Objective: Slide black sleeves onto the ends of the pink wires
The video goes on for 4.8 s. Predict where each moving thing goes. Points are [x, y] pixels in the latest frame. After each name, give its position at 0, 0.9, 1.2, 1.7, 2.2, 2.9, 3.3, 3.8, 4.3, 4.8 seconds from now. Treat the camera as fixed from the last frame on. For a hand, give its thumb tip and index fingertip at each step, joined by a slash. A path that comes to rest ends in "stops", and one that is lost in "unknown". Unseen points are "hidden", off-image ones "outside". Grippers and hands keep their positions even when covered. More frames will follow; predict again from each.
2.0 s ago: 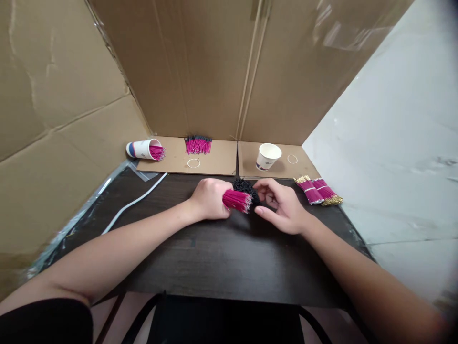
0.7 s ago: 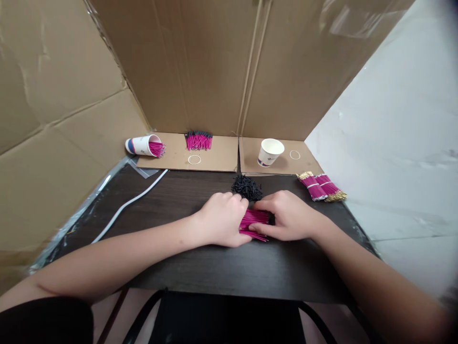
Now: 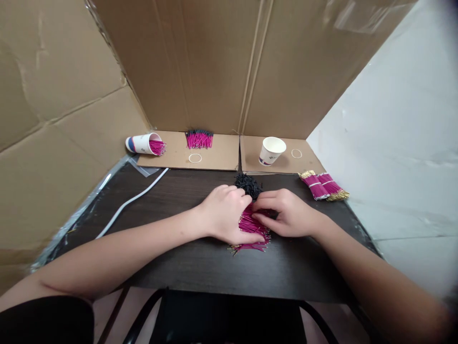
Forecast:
single pink wire: hidden hidden hidden [246, 203] [254, 181] [254, 184] stops
left hand: [263, 240]/[243, 213] [241, 185]/[242, 185] [239, 186]/[240, 187] [239, 187]/[238, 187] [243, 183]/[244, 182] [244, 185]/[245, 183] stops
right hand: [257, 217]/[253, 220] [255, 208]/[251, 214] [254, 209]/[251, 216] [254, 208]/[252, 212] [262, 183]/[263, 188] [261, 184]/[262, 190] [262, 184]/[261, 188] [258, 187]/[256, 190] stops

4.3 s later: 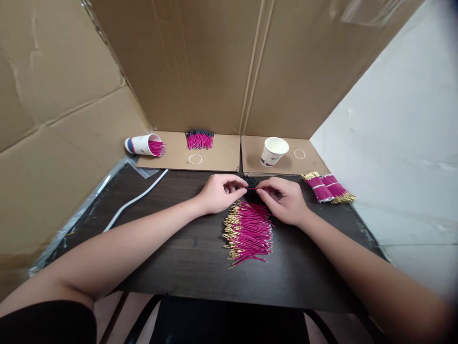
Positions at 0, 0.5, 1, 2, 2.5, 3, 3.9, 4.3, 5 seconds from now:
single pink wire: [252, 188] [252, 187] [253, 187] [254, 185] [188, 140] [187, 142] hidden hidden hidden
left hand: [247, 191]/[248, 188] [248, 189]/[248, 189] [248, 189]/[248, 189] [258, 185]/[254, 186] [191, 136]/[189, 139] [187, 141]/[185, 139] [231, 199]/[237, 201] [234, 198]/[236, 200] [245, 193]/[245, 193]
right hand: [259, 190]/[256, 192] [260, 189]/[258, 191] [261, 190]/[258, 191] [256, 193]/[254, 196] [257, 191]/[257, 190] [256, 193]/[255, 194] [256, 209]/[257, 210] [260, 211]/[257, 214] [259, 212]/[254, 215]

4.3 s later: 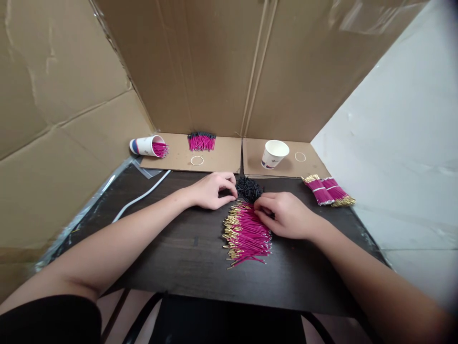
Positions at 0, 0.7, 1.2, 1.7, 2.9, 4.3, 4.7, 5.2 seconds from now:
left hand: [234, 199]/[236, 201] [245, 194]/[245, 194] [244, 186]/[244, 186] [240, 184]/[242, 184] [241, 189]/[243, 191] stops
right hand: [259, 212]/[256, 215] [258, 213]/[254, 216] [264, 189]/[264, 193] [266, 190]/[267, 193] [264, 189]/[265, 192] stops

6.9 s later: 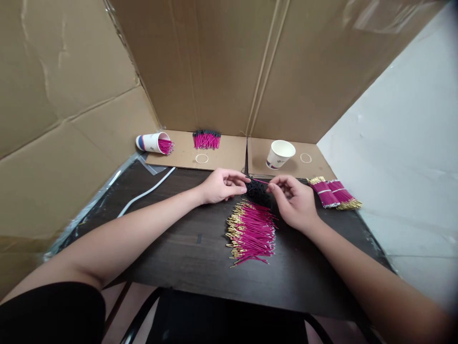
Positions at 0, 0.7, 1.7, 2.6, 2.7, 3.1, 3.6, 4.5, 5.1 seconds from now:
single pink wire: [260, 182] [244, 171] [223, 171] [228, 168] stops
left hand: [248, 192]/[251, 182] [248, 181]/[242, 182] [225, 176]/[220, 181] [242, 188]/[244, 189] [242, 188]/[244, 189] [245, 181]/[244, 182] [248, 184]/[247, 184] [252, 191]/[250, 191] [257, 192]/[255, 184]
right hand: [271, 184]/[270, 188] [262, 194]/[261, 199] [263, 209]/[261, 211] [263, 212]/[262, 215] [263, 213]/[264, 216] [268, 192]/[264, 189] [269, 190]/[263, 190] [265, 191]/[262, 196] [266, 186]/[262, 189]

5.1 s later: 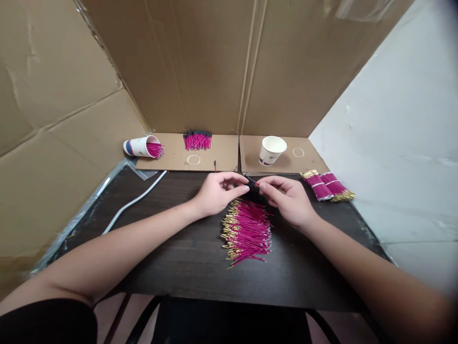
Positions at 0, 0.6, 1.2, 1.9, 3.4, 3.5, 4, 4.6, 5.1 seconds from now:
single pink wire: [255, 183] [250, 188] [209, 162] [213, 172] [212, 167] stops
single pink wire: hidden hidden hidden hidden [258, 174] [258, 174] [256, 180] [256, 183] [256, 180]
left hand: [249, 191]/[248, 183] [253, 186]/[248, 185] [218, 162]/[213, 168] [213, 169]/[211, 172] [240, 192]/[244, 191] [239, 190]/[243, 190] [239, 180]/[238, 181] stops
right hand: [258, 184]/[255, 187] [253, 193]/[250, 195] [252, 194]/[251, 194] [255, 191]/[254, 192] [264, 180]/[263, 176] [264, 179]/[262, 176] [262, 180]/[263, 184] [261, 182]/[262, 186] [262, 178]/[263, 183]

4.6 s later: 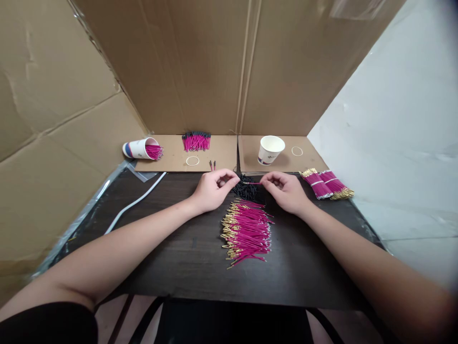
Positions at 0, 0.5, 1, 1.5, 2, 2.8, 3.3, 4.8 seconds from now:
single pink wire: [255, 183] [255, 179] [256, 181] [256, 182] [255, 182] [253, 184] [256, 178] [209, 172]
left hand: [239, 180]/[237, 182] [239, 182]/[238, 184] [238, 182]/[237, 184] [239, 183]/[238, 186] [239, 185]/[238, 187] [241, 187]/[240, 189] [245, 190]/[244, 182] [213, 171]/[209, 173]

